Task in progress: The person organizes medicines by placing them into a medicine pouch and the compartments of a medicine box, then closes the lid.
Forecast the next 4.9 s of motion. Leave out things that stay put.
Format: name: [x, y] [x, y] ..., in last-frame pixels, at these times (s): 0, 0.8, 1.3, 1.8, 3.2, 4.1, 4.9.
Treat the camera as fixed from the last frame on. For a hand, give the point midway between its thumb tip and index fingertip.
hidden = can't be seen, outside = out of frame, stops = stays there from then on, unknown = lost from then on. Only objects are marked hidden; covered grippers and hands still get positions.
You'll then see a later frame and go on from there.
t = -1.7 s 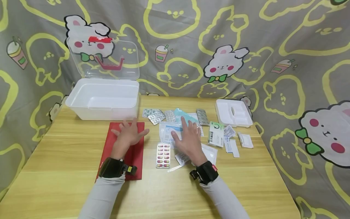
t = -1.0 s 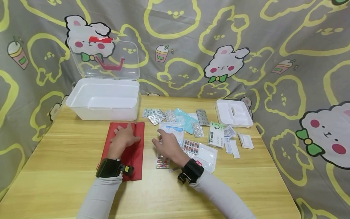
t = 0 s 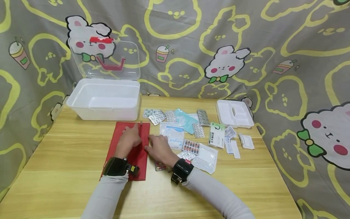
right hand: [145, 144] [147, 144] [146, 144] [147, 145] [147, 144] [150, 141] [153, 126]

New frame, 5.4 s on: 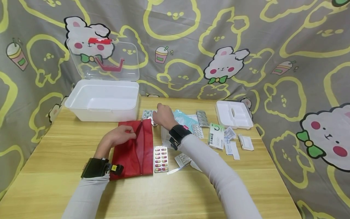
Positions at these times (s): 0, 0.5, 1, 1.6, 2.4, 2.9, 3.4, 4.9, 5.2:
silver blister pack of oblong pills: [153, 120] [152, 120] [152, 118] [152, 116] [155, 116] [156, 113] [154, 119] [137, 135] hidden
right hand: [156, 110] [156, 110] [154, 115] [155, 113] [160, 114] [162, 110] [160, 115] [138, 134] [136, 133]

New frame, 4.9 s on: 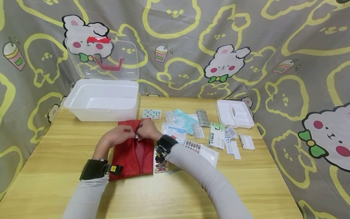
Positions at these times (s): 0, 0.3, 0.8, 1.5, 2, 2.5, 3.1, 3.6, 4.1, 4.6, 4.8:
silver blister pack of small round tablets: [170, 117] [170, 117] [170, 117] [170, 117] [170, 117] [170, 117] [169, 117] [167, 116] [169, 114] [160, 116] [157, 121]
right hand: [138, 134] [136, 133] [136, 133] [142, 125] [165, 112] [174, 117] [173, 120] [173, 117] [174, 113] [163, 113] [157, 117]

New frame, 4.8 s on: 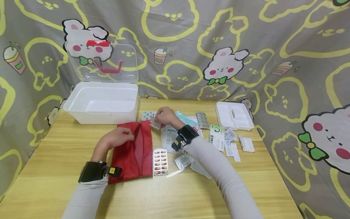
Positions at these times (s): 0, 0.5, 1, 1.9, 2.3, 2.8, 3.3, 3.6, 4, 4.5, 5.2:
silver blister pack of small round tablets: [155, 123] [155, 122] [143, 132] [139, 133] [136, 137] hidden hidden hidden hidden hidden hidden
right hand: [156, 119] [155, 119] [145, 129] [139, 131] [135, 134] [134, 134] [134, 133] [135, 134] [138, 132] [164, 120] [193, 124]

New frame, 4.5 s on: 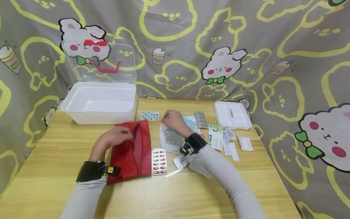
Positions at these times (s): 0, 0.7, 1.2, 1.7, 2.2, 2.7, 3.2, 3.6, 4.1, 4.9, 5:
long silver blister pack of small round tablets: [196, 131] [196, 131] [195, 133] [195, 133] [196, 133] [195, 133] [194, 129] [185, 125] [171, 122] [141, 131] [139, 132]
right hand: [162, 120] [192, 123] [196, 130] [195, 132] [196, 129] [197, 126] [194, 123] [186, 118] [174, 116] [146, 126] [144, 127]

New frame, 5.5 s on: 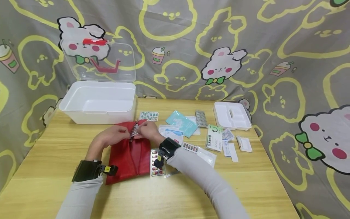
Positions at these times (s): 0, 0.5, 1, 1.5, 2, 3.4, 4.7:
right hand: [136, 129] [133, 131] [130, 134] [130, 136] [129, 137] [170, 149] [175, 160]

